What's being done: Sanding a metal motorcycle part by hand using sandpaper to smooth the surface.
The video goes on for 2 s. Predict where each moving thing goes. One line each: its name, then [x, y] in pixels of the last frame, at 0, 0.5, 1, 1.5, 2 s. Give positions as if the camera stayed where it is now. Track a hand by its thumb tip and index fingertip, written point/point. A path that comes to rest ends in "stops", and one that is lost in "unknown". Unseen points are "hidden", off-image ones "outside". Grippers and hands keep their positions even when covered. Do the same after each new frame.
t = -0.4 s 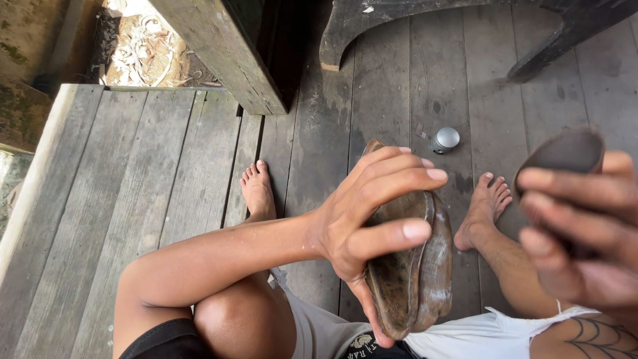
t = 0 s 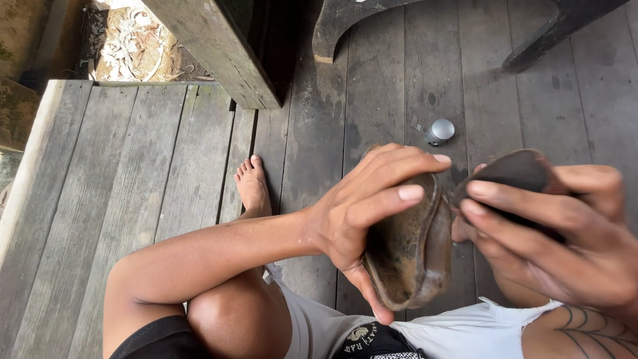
brown tarnished metal motorcycle cover: [407, 237] [405, 233] [402, 228] [402, 222] [403, 228]
dark folded sandpaper: [510, 189] [494, 193] [484, 197] [481, 194] [519, 199]
left hand: [397, 334]/[418, 199] [396, 325]/[412, 198] [399, 314]/[410, 191] [400, 310]/[412, 185] [392, 311]/[405, 182]
right hand: [474, 238]/[462, 236] [474, 244]/[460, 244] [466, 242]/[452, 243] [468, 237]/[456, 245] [471, 228]/[468, 236]

